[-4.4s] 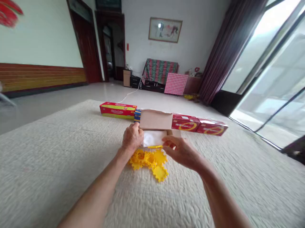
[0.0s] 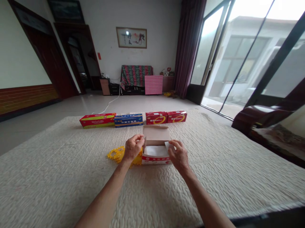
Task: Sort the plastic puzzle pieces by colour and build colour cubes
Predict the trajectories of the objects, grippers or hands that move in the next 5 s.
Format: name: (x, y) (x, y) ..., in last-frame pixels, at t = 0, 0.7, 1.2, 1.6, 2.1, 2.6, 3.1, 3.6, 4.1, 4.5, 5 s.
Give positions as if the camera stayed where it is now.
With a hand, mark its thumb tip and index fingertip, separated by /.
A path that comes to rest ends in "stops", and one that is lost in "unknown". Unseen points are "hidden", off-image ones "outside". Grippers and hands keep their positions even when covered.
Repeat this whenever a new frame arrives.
white and red cardboard box: (156, 152) (159, 150) (158, 150) (158, 150) (158, 149) (158, 149) (157, 149) (158, 149) (157, 149) (157, 149) (164, 145)
left hand: (143, 139)/(144, 136) (146, 140)/(144, 128) (146, 143)/(149, 134) (147, 143)/(151, 139) (148, 146)/(152, 143) (150, 147)/(153, 142) (150, 145)/(152, 142) (150, 147)/(152, 145) (149, 148)/(151, 147) (148, 147)/(152, 146) (148, 141)/(150, 137)
right hand: (171, 147)/(168, 143) (168, 143)/(176, 131) (170, 144)/(171, 138) (172, 147)/(170, 143) (169, 148)/(167, 148) (169, 148)/(166, 147) (169, 147)/(167, 146) (169, 150)/(166, 149) (166, 155)/(162, 151) (170, 156)/(165, 148) (176, 149)/(172, 141)

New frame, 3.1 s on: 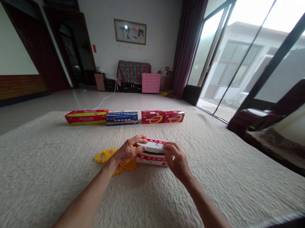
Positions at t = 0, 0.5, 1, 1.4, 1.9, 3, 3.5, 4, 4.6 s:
white and red cardboard box: (153, 153) (153, 153) (152, 153) (152, 152) (160, 148) (210, 128) stops
red cardboard box with gold swirl: (174, 117) (174, 117) (174, 117) (174, 117) (174, 117) (174, 117) (174, 116) (179, 116) (147, 142)
pile of yellow puzzle pieces: (112, 160) (112, 160) (112, 160) (112, 160) (112, 160) (112, 160) (112, 160) (112, 160) (105, 163)
left hand: (144, 148)/(148, 144) (144, 150)/(147, 148) (143, 151)/(146, 150) (142, 150)/(146, 149) (142, 143)/(145, 138) (147, 138)/(150, 138) (165, 133)/(165, 131) (164, 136)/(164, 134) unknown
right hand: (166, 151)/(164, 149) (166, 154)/(163, 153) (162, 160)/(158, 155) (167, 161)/(161, 151) (173, 153)/(170, 143) (188, 125)/(185, 119) (172, 119)/(169, 110) (174, 119)/(175, 111) (145, 144)/(142, 133)

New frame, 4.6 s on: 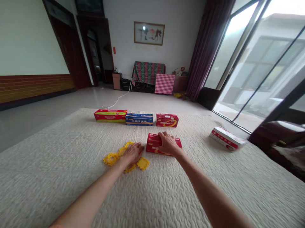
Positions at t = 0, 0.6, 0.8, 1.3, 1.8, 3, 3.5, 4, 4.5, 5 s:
pile of yellow puzzle pieces: (124, 157) (118, 159) (113, 157) (95, 151) hidden (84, 150) (82, 148) (83, 151) stops
right hand: (161, 147)/(158, 136) (152, 161)/(148, 160) (150, 162)/(147, 162) (152, 162)/(147, 162) (152, 162)/(148, 162) (151, 162)/(148, 163) (152, 163)/(148, 163) (171, 149)/(171, 144) (171, 148)/(174, 142) (172, 152)/(173, 143)

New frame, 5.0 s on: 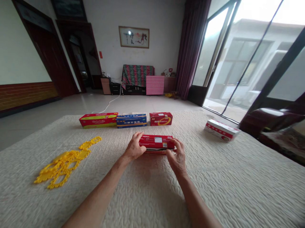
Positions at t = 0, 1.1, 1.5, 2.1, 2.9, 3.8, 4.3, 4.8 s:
red cardboard box with gold swirl: (157, 144) (154, 146) (155, 147) (154, 147) (153, 146) (154, 147) (156, 150) (155, 150)
left hand: (142, 147)/(144, 133) (142, 147)/(143, 135) (141, 148)/(143, 136) (140, 148)/(143, 135) (142, 144)/(141, 133) (142, 147)/(140, 135) (142, 145)/(137, 129) (133, 139)/(136, 131)
right hand: (170, 150)/(170, 140) (169, 149)/(168, 140) (169, 148)/(168, 136) (169, 144)/(163, 139) (168, 141)/(166, 142) (167, 139)/(165, 141) (167, 129)/(165, 128) (166, 133)/(165, 134)

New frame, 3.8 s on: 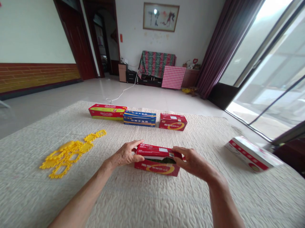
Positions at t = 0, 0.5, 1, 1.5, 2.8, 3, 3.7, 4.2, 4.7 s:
red cardboard box with gold swirl: (157, 160) (160, 162) (158, 163) (157, 162) (153, 158) (153, 158) (150, 157) (137, 146) (135, 141)
pile of green puzzle pieces: hidden (156, 160) (156, 160) (156, 160) (156, 160) (156, 160) (150, 158) (135, 149) (134, 152)
left hand: (143, 159)/(145, 141) (144, 156)/(142, 134) (135, 146)/(140, 136) (137, 148)/(146, 145) (134, 146)/(137, 139) (133, 146)/(137, 140) (128, 146)/(134, 136) (115, 142)/(120, 131) (113, 146)/(115, 135)
right hand: (176, 157)/(172, 159) (178, 142)/(176, 139) (176, 147)/(174, 146) (175, 163)/(172, 150) (175, 158)/(175, 155) (175, 158)/(175, 151) (174, 160)/(169, 146) (156, 155)/(156, 142) (155, 157)/(156, 145)

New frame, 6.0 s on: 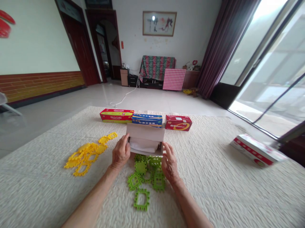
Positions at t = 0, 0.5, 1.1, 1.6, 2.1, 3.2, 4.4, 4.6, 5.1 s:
red cardboard box with gold swirl: (145, 142) (150, 143) (149, 144) (149, 143) (149, 143) (152, 140) (151, 142) stops
left hand: (127, 144)/(128, 134) (132, 141)/(137, 132) (133, 142)/(137, 132) (134, 142)/(137, 133) (133, 142)/(138, 133) (134, 137)/(135, 131) (135, 137)/(134, 128) (135, 137)/(132, 127) (134, 140)/(138, 131)
right hand: (165, 157)/(163, 143) (168, 146)/(164, 143) (160, 147)/(158, 145) unknown

